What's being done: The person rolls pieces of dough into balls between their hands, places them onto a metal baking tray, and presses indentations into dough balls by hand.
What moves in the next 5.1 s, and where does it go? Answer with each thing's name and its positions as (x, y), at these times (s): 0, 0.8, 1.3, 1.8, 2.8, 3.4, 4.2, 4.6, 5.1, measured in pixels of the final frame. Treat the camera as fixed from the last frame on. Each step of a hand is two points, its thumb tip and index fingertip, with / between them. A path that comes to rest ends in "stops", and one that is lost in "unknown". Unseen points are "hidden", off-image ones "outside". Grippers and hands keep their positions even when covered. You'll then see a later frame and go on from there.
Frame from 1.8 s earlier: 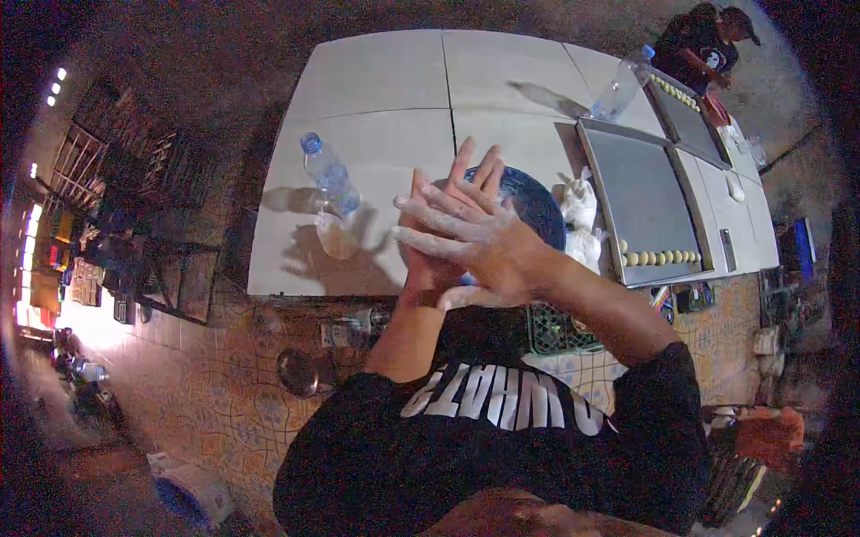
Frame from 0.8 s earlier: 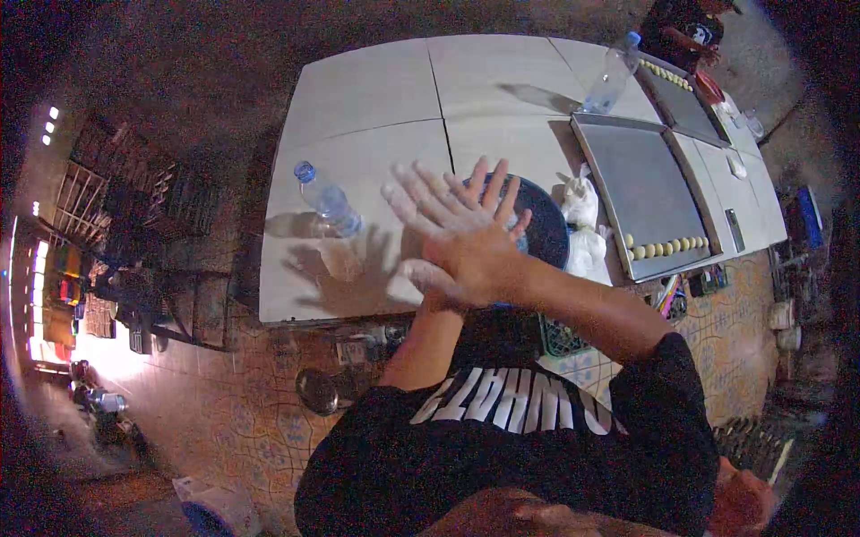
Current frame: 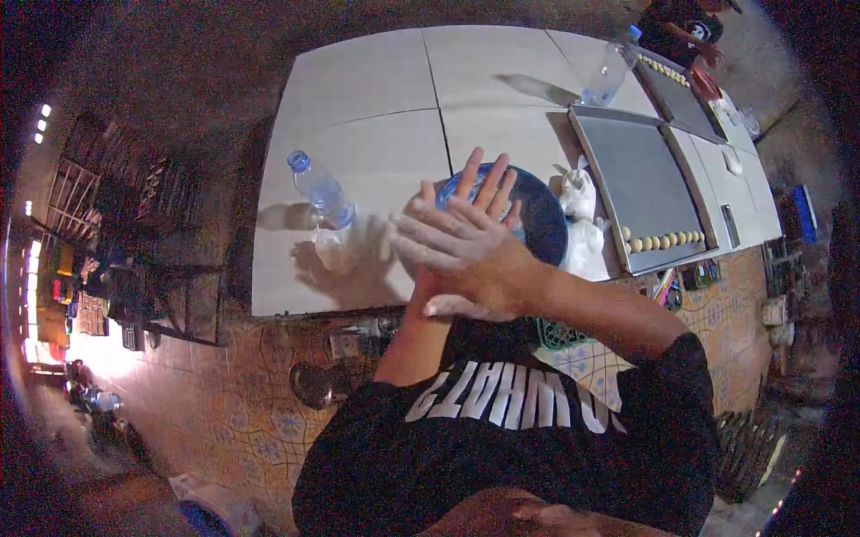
pale dough ball: hidden hidden hidden hidden (486, 203) (478, 212) (466, 224) hidden hidden
left hand: (418, 184)/(475, 149) (440, 186)/(497, 162) (441, 185)/(507, 162) (452, 172)/(503, 154) (419, 169)/(462, 136) (451, 185)/(478, 164) (401, 188)/(431, 138) (407, 184)/(443, 137) (430, 179)/(454, 131)
right hand: (429, 302)/(403, 221) (443, 263)/(432, 189) (434, 260)/(426, 185) (446, 279)/(434, 208) (462, 309)/(434, 240) (453, 160)/(457, 138) (453, 248)/(446, 179) (454, 251)/(448, 178) (456, 250)/(458, 171)

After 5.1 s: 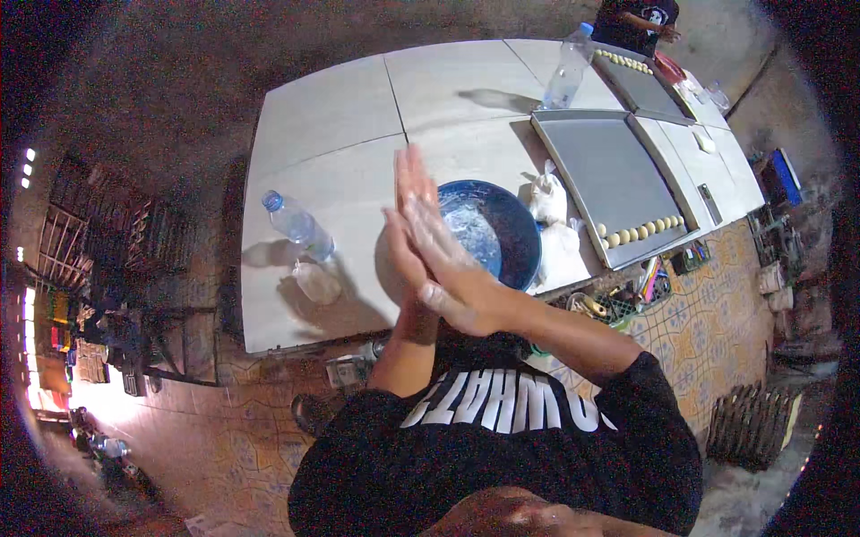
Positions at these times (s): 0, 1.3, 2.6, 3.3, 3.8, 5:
left hand: (390, 207)/(411, 156) (405, 210)/(436, 170) (406, 203)/(438, 152) (538, 182)/(554, 149) (588, 218)/(581, 180) (633, 181)/(619, 158)
right hand: (422, 271)/(416, 195) (414, 224)/(424, 141) (425, 299)/(407, 219) (585, 253)/(561, 172) (620, 301)/(599, 222) (663, 224)/(631, 197)

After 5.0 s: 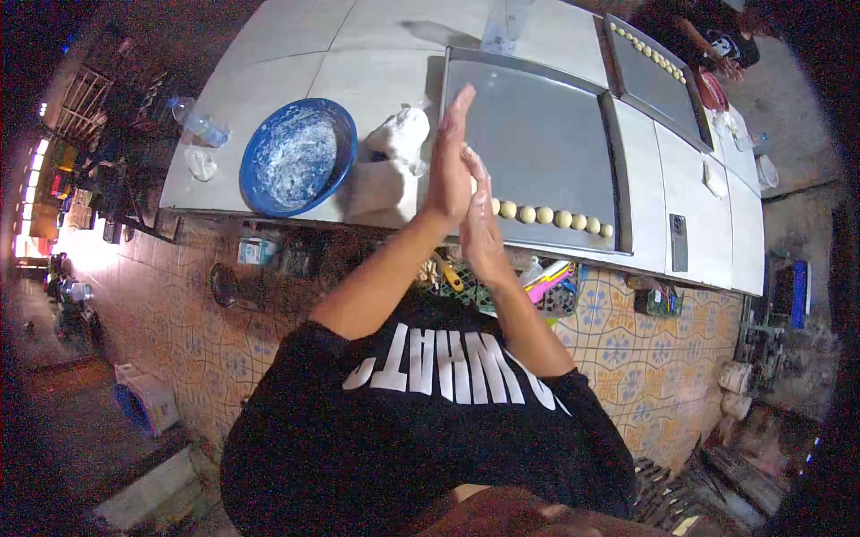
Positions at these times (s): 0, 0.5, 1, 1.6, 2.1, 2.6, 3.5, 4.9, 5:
left hand: (459, 120)/(475, 94) (480, 160)/(490, 146) (450, 192)/(466, 186) (445, 189)/(453, 180) (448, 192)/(453, 182) (453, 190)/(457, 179) (453, 184)/(450, 169) (454, 178)/(457, 159) (449, 183)/(452, 159)
right hand: (485, 187)/(474, 145) (528, 196)/(515, 176) (498, 189)/(498, 185) (468, 186)/(468, 171) (467, 195)/(466, 178) (466, 191)/(464, 176) (465, 179)/(467, 176) (470, 181)/(469, 154) (466, 186)/(469, 156)

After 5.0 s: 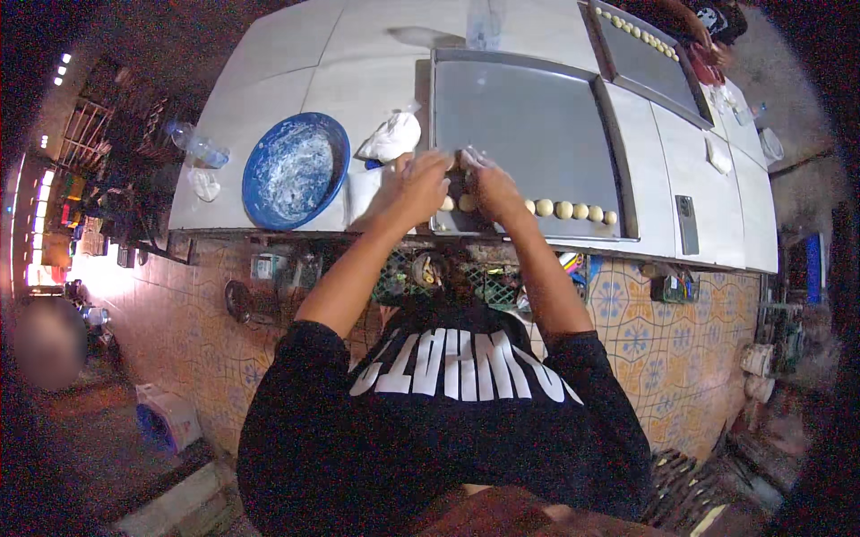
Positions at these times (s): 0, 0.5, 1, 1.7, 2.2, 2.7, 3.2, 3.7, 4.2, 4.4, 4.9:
left hand: (444, 186)/(444, 163) (415, 217)/(416, 197) (406, 235)/(411, 218) (431, 193)/(450, 190) (448, 222)/(453, 200) (452, 186)/(460, 140) (400, 175)/(456, 145) (426, 186)/(488, 174) (409, 169)/(471, 152) (426, 174)/(483, 169) (406, 166)/(461, 151)
right hand: (461, 188)/(461, 158) (454, 216)/(447, 192) (455, 209)/(451, 200) (443, 217)/(439, 188) (468, 197)/(469, 178) (442, 205)/(469, 141) (383, 250)/(383, 179) (397, 228)/(408, 191) (373, 268)/(376, 205) (395, 219)/(411, 167) (382, 249)/(384, 199)

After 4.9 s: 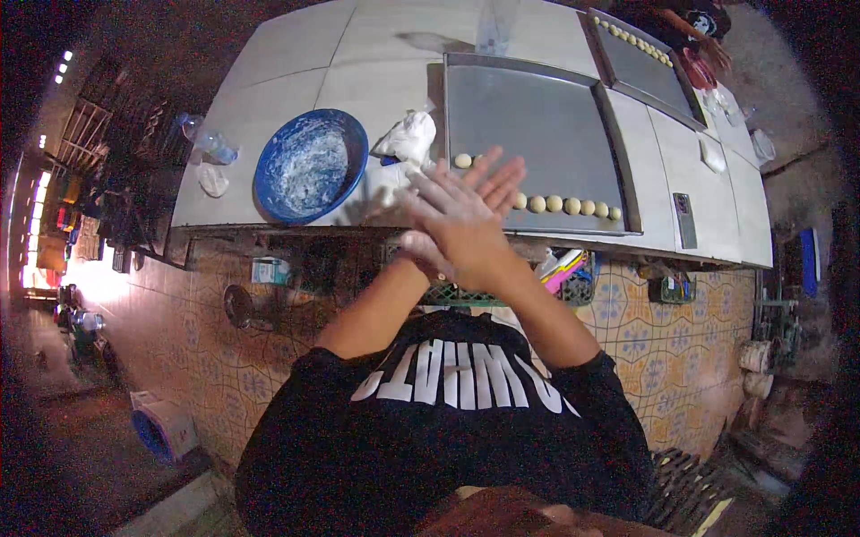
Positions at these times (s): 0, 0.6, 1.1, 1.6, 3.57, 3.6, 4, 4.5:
left hand: (438, 155)/(489, 144) (447, 165)/(501, 160) (429, 163)/(482, 150) (399, 163)/(449, 150) (399, 165)/(456, 149) (400, 165)/(456, 149) (407, 162)/(461, 156) (409, 162)/(461, 160)
right hand: (415, 232)/(416, 185) (432, 197)/(436, 157) (419, 214)/(420, 176) (460, 221)/(454, 188) (448, 242)/(431, 214) stops

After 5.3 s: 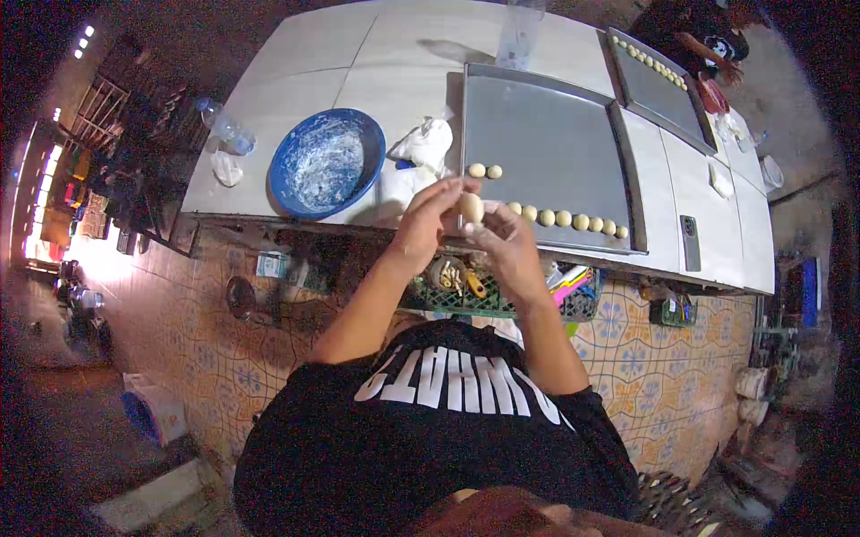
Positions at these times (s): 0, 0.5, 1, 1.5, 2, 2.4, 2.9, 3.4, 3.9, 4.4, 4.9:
pale dough ball: (470, 208) (487, 210) (451, 223) (449, 228) (440, 209) (448, 217) (446, 223) (446, 236) (453, 242) (452, 229) (445, 226)
left hand: (453, 186)/(476, 185) (481, 213)/(480, 196) (434, 163)/(490, 166) (409, 167)/(467, 157) (412, 172)/(468, 163) (412, 171)/(466, 165) (418, 170)/(473, 162) (415, 172)/(472, 162) stops
right hand: (468, 227)/(465, 209) (485, 225)/(484, 209) (461, 243)/(460, 222) (451, 245)/(456, 225) (442, 251)/(447, 225) (446, 253)/(450, 231) (451, 263)/(456, 238) (454, 265)/(452, 237) (448, 269)/(455, 243) (450, 261)/(456, 233) (445, 270)/(453, 240)

